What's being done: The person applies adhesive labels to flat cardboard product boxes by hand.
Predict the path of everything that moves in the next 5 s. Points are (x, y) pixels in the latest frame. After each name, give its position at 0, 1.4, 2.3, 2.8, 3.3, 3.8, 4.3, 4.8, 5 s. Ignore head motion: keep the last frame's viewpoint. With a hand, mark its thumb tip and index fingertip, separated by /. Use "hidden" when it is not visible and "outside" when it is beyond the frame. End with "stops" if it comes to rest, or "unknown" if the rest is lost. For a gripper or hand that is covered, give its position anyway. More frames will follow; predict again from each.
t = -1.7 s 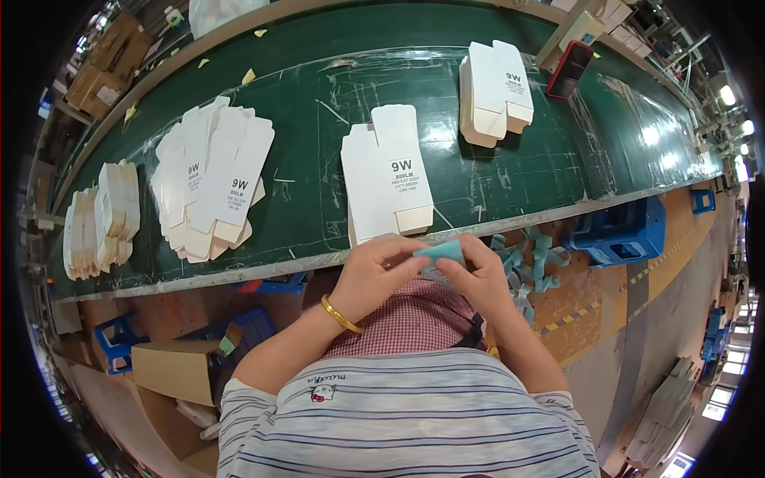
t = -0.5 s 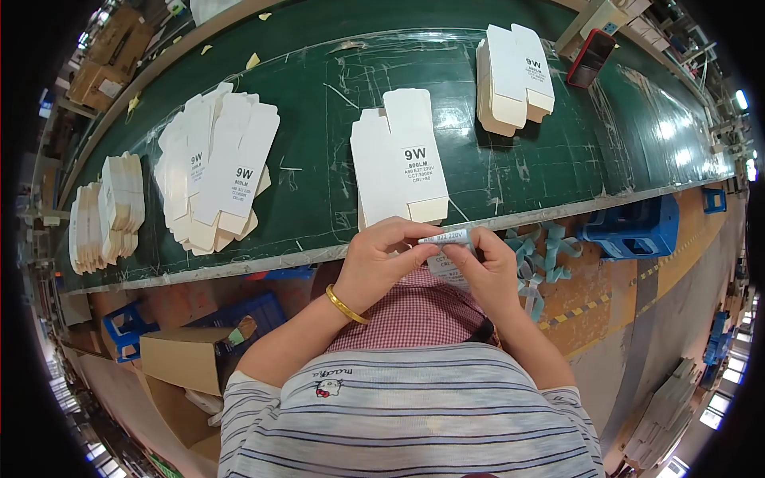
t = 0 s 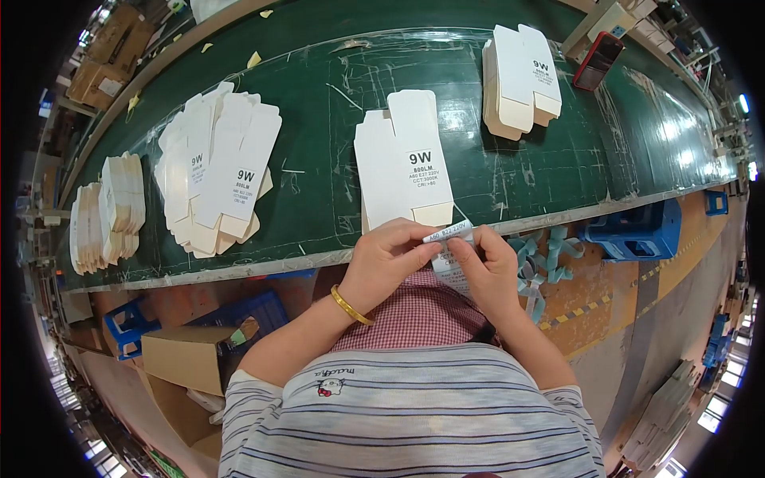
blue-backed label strip: (451, 253) (440, 264) (440, 229) (438, 223) (440, 224) (443, 241) (456, 292) (462, 293) (455, 282)
flat white 9W box: (405, 166) (405, 166) (405, 166) (405, 166) (405, 166) (405, 166) (403, 166) (241, 150) (239, 167)
left hand: (433, 250)/(438, 236) (422, 243)/(428, 232) (382, 210)/(406, 183) (386, 205)/(407, 180) (388, 204)/(408, 176) (397, 197)/(421, 173) (413, 216)/(420, 202) (231, 204)/(234, 187) (304, 243)/(307, 220)
right hand: (451, 244)/(459, 249) (444, 253)/(446, 245) (437, 191)/(428, 205) (436, 191)/(428, 203) (436, 194)/(428, 206) (436, 225)/(435, 238) (453, 272)/(450, 276) (456, 275)/(450, 273) (456, 276)/(449, 268)

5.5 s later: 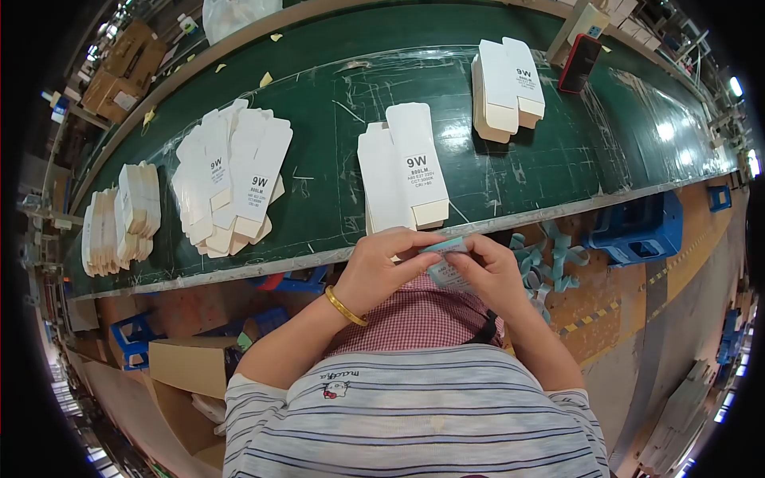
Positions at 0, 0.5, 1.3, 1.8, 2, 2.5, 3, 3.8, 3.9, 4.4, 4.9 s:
blue-backed label strip: (447, 263) (436, 242) (439, 223) (439, 222) (440, 223) (440, 227) (442, 235) (459, 262) (460, 260) (442, 248) (443, 246)
flat white 9W box: (403, 171) (403, 171) (403, 171) (403, 171) (403, 171) (403, 171) (403, 171) (397, 170) (361, 150) (252, 175) (252, 175)
left hand: (433, 260)/(440, 238) (413, 215)/(419, 202) (391, 201)/(407, 175) (396, 196)/(410, 175) (398, 195)/(415, 171) (400, 193)/(418, 170) (400, 195)/(422, 171) (408, 201)/(409, 195) (360, 186)/(368, 172) (416, 242)/(420, 212) (424, 239)/(430, 223)
right hand: (448, 260)/(450, 257) (441, 233)/(439, 238) (436, 192)/(427, 202) (436, 193)/(427, 203) (435, 195)/(428, 204) (437, 199)/(429, 208) (441, 226)/(440, 233) (457, 253)/(453, 256) (457, 251)/(452, 252) (447, 256)/(445, 248) (441, 242)/(437, 238)

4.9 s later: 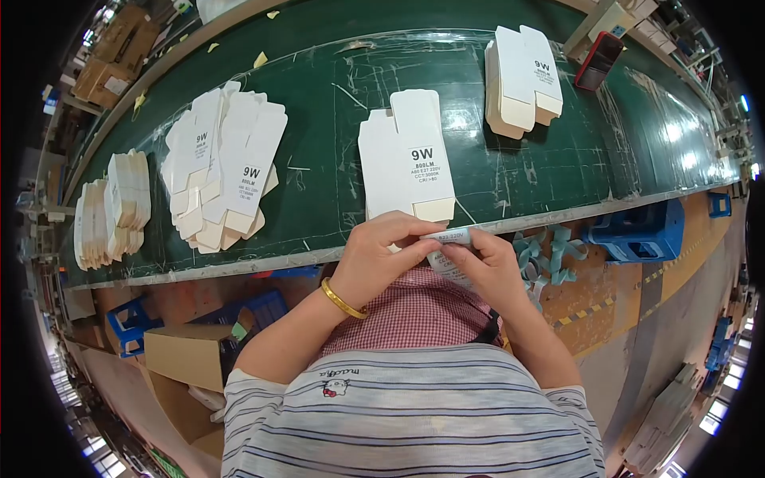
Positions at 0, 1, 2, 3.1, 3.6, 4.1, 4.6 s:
blue-backed label strip: (451, 255) (446, 225) (442, 222) (455, 273) (460, 287) (450, 265) (453, 259)
flat white 9W box: (406, 164) (406, 164) (406, 164) (406, 164) (394, 163) (205, 158) (205, 158)
left hand: (431, 248)/(437, 230) (393, 203)/(411, 179) (398, 198)/(411, 170) (418, 200)/(437, 173) (376, 205)/(375, 199) (350, 247)/(357, 222) (433, 249)/(442, 227)
right hand: (448, 250)/(444, 244) (443, 195)/(432, 202) (439, 192)/(430, 199) (454, 264)/(447, 267) (453, 273)/(445, 273) (448, 264)/(442, 258) (452, 254)/(447, 249)

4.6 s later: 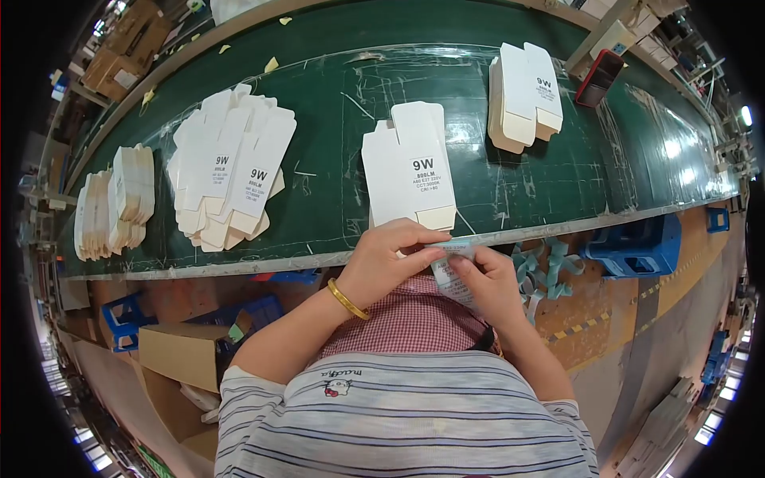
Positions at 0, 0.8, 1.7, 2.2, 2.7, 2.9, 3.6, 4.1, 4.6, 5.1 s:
blue-backed label strip: (453, 266) (443, 236) (442, 232) (442, 234) (444, 241) (447, 258) (464, 282) (462, 268) (463, 276) (449, 250)
flat white 9W box: (409, 174) (409, 174) (409, 174) (409, 174) (409, 174) (409, 174) (407, 176) (216, 158) (207, 156) (207, 156)
left hand: (434, 256)/(444, 235) (394, 207)/(407, 187) (399, 205)/(412, 179) (402, 204)/(416, 178) (401, 205)/(421, 178) (404, 206)/(423, 180) (417, 218)/(425, 208) (261, 196)/(264, 173) (442, 264)/(450, 246) (428, 226)/(435, 213)
right hand: (452, 261)/(447, 257) (445, 214)/(436, 228) (441, 204)/(432, 221) (441, 207)/(432, 220) (445, 234)/(441, 245) (450, 259)/(447, 268) (469, 284)/(464, 292) (470, 279)/(467, 283) (461, 265)/(457, 246) (446, 243)/(445, 241)

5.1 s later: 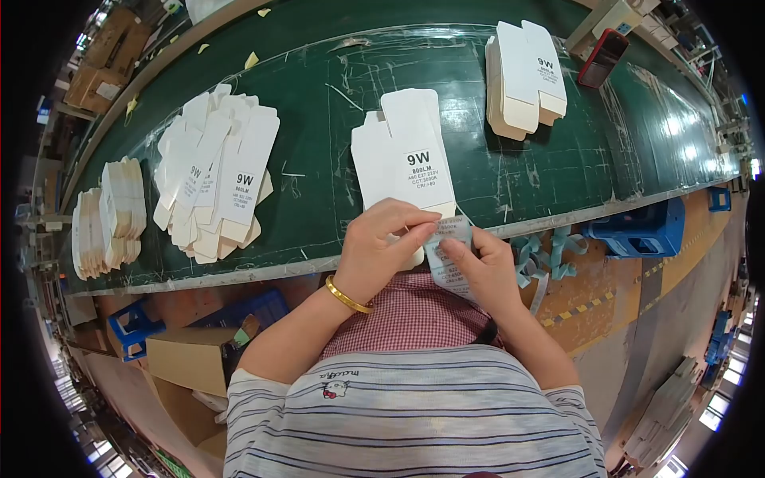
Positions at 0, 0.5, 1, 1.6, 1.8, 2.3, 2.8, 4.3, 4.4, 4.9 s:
blue-backed label strip: (449, 253) (446, 236) (444, 230) (442, 229) (442, 228) (442, 233) (447, 261) (453, 272) (450, 268) (440, 241)
left hand: (425, 231)/(432, 215) (385, 202)/(393, 183) (390, 207)/(402, 185) (390, 206)/(402, 183) (391, 207)/(405, 181) (391, 203)/(410, 178) (398, 203)/(421, 176) (439, 268)/(443, 245) (436, 263)/(443, 242) (418, 220)/(424, 206)
right hand: (446, 246)/(445, 242) (448, 216)/(438, 226) (444, 207)/(434, 216) (441, 204)/(431, 215) (441, 204)/(430, 214) (441, 208)/(431, 217) (446, 248)/(440, 251) (454, 263)/(451, 258) (454, 263)/(450, 256) (442, 237)/(444, 244)

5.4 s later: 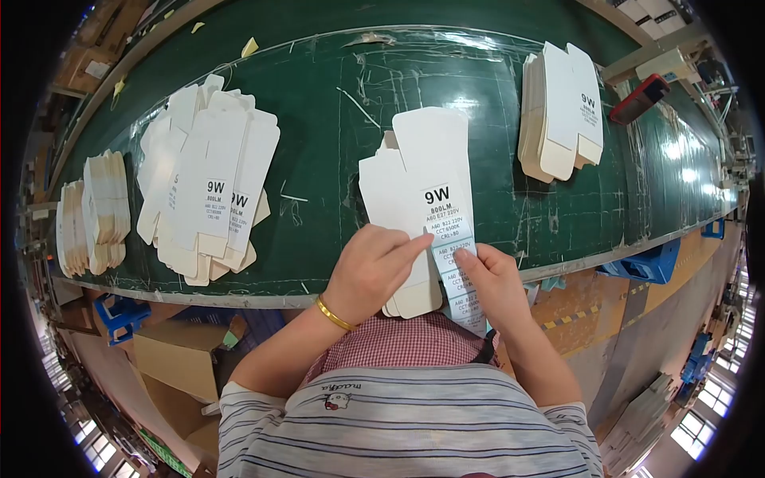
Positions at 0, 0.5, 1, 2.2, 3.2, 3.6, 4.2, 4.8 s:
blue-backed label strip: (459, 278) (461, 276) (460, 276) (480, 313) (472, 331) (471, 332) (464, 347) (475, 310)
flat white 9W box: (416, 204) (416, 204) (416, 204) (416, 204) (410, 194) (229, 179) (177, 174) (177, 174)
left hand: (406, 259)/(425, 240) (408, 254)/(428, 228) (410, 251)/(432, 223) (429, 272)/(451, 245) (437, 254)/(437, 248) (229, 265)/(231, 255) (450, 341)/(458, 319) (450, 291)/(462, 274)
right hand: (459, 253)/(449, 260) (460, 246)/(450, 255) (460, 244)/(449, 253) (488, 316)/(482, 325) (477, 329)/(471, 335) (474, 330)/(469, 333) (471, 339)/(469, 317) (470, 294)/(463, 291)

